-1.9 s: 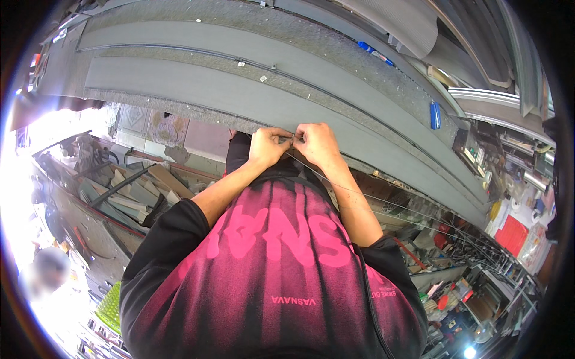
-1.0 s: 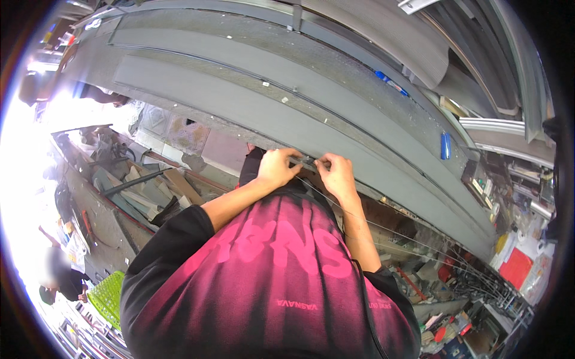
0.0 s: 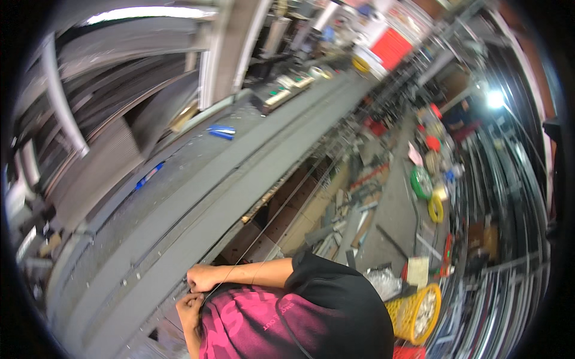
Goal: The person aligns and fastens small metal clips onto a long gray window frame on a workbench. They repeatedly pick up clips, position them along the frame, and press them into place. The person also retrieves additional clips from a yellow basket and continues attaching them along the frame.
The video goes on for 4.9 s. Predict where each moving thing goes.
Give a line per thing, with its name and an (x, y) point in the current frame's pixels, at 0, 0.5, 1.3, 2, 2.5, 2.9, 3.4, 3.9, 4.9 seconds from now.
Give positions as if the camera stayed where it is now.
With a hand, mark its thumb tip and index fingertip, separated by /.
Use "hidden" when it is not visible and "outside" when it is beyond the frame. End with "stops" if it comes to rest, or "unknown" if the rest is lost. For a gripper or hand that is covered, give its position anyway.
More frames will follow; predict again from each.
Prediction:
thin gray cord: (247, 253) (252, 243) (232, 243) (229, 249) (216, 247) (220, 238) (272, 198) (263, 189) (180, 297)
left hand: (199, 296)/(200, 297) (183, 284)/(186, 291) (185, 283)/(182, 281) (186, 284)/(185, 281) (190, 284)/(187, 283) (188, 283)/(186, 282) (187, 285)/(184, 285) (183, 283)/(176, 281) (145, 330)/(148, 329)
right hand: (196, 291)/(197, 288) (190, 293)/(193, 288) (166, 250)/(168, 244) (157, 238)/(161, 236) (143, 216)/(142, 214) (159, 165)/(163, 158) (269, 123)/(273, 120) (208, 150)/(209, 143) (281, 266)/(283, 263)

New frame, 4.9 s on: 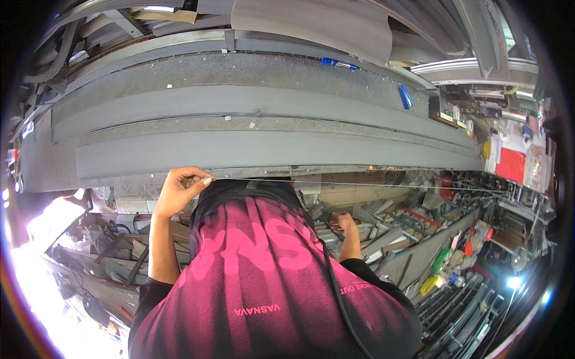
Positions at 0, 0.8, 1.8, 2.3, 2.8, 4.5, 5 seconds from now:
thin gray cord: (287, 181) (234, 170) (200, 194) (147, 189) (82, 200) (100, 181) (104, 181)
left hand: (209, 180)/(211, 180) (114, 179)/(113, 180) (113, 194)/(106, 190) (95, 181)/(87, 144) (92, 175)/(92, 141) (88, 173)/(90, 141) (91, 176)/(89, 146)
right hand: (334, 214)/(335, 213) (341, 101)/(344, 97) (390, 122)/(392, 113) (363, 129)/(362, 125) (94, 206)/(92, 200) (101, 194)/(101, 195) (102, 190)/(104, 194)

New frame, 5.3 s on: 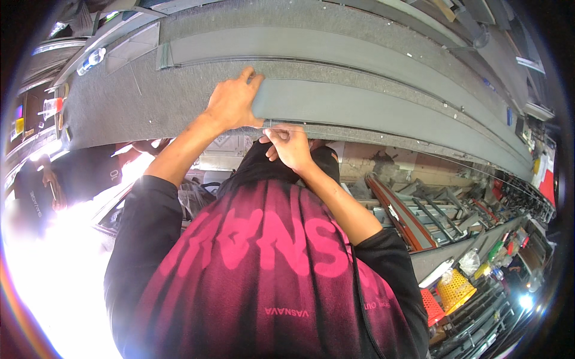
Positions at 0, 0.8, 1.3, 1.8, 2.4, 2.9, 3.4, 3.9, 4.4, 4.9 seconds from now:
thin gray cord: (270, 127) (292, 144) (372, 158) (441, 162) (455, 165) (454, 164) (462, 161) (475, 150) (487, 151) (483, 153)
small black plastic clip: (462, 108) (462, 108) (462, 108) (462, 108) (462, 108) (462, 108) (462, 108) (459, 107) (489, 146) (487, 150)
left hand: (257, 119)/(261, 77) (279, 137)/(274, 138) (324, 144)/(319, 143) (434, 157)/(428, 154) (456, 164)/(450, 163) (453, 160)/(448, 159) (443, 130)/(438, 126) (453, 111)/(454, 100) (474, 140)/(476, 131) (472, 144)/(474, 136)
right hand: (267, 126)/(265, 131) (313, 169)/(310, 160) (407, 167)/(409, 168) (450, 167)/(446, 167) (460, 168)/(453, 168) (457, 169)/(451, 173) (466, 163)/(460, 166) (477, 153)/(474, 153) (488, 156)/(487, 156) (484, 158)/(483, 157)

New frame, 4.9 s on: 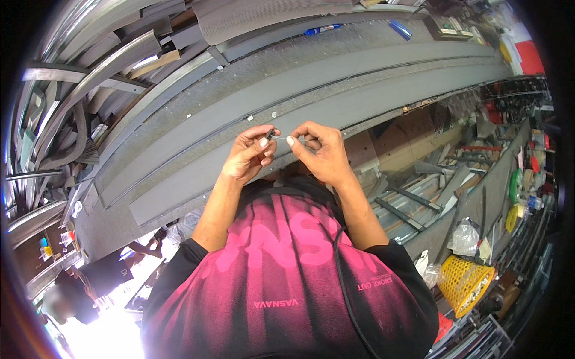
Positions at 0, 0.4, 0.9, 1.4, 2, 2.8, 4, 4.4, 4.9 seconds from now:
thin gray cord: (283, 137) (279, 145) (275, 145) (257, 149) (194, 179) (160, 204) (153, 219) (158, 214) (160, 213)
small black plastic clip: (270, 135) (270, 142) (268, 146) (249, 152) (173, 184) (146, 214) (143, 228) (153, 222) (155, 221)
left hand: (262, 142)/(268, 126) (263, 149)/(269, 134) (264, 153)/(267, 138) (252, 159)/(251, 149) (187, 185)/(187, 174) (160, 210)/(165, 199) (154, 221)/(158, 218) (164, 216)/(166, 215) (166, 214)/(166, 212)
right hand: (290, 141)/(295, 139) (285, 147)/(288, 143) (280, 149)/(284, 144) (260, 152)/(264, 147) (201, 185)/(203, 179) (164, 209)/(163, 203) (150, 219)/(154, 218) (154, 215)/(153, 213) (155, 215)/(153, 213)

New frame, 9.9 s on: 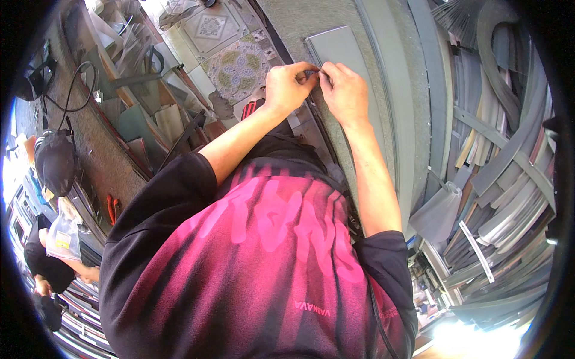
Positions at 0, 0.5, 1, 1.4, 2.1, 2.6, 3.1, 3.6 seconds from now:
thin gray cord: (319, 72) (320, 71) (308, 76) (304, 74) (302, 72) (305, 78) (305, 72) (309, 83)
small black plastic clip: (314, 74) (316, 73) (297, 82) (291, 87) (300, 75) (295, 97) (299, 79) (309, 67)
left hand: (315, 77)/(314, 69) (316, 76)/(313, 68) (296, 85)/(292, 79) (289, 84)/(286, 83) (297, 78)/(294, 75) (286, 105)/(283, 103) (291, 85)/(286, 93) (309, 74)/(299, 78)
right hand: (322, 74)/(325, 73) (322, 74)/(328, 73) (323, 88)/(340, 81) (299, 84)/(297, 89) (307, 69)/(309, 75) (308, 94)/(308, 103) (299, 94)/(300, 98) (322, 90)/(322, 91)

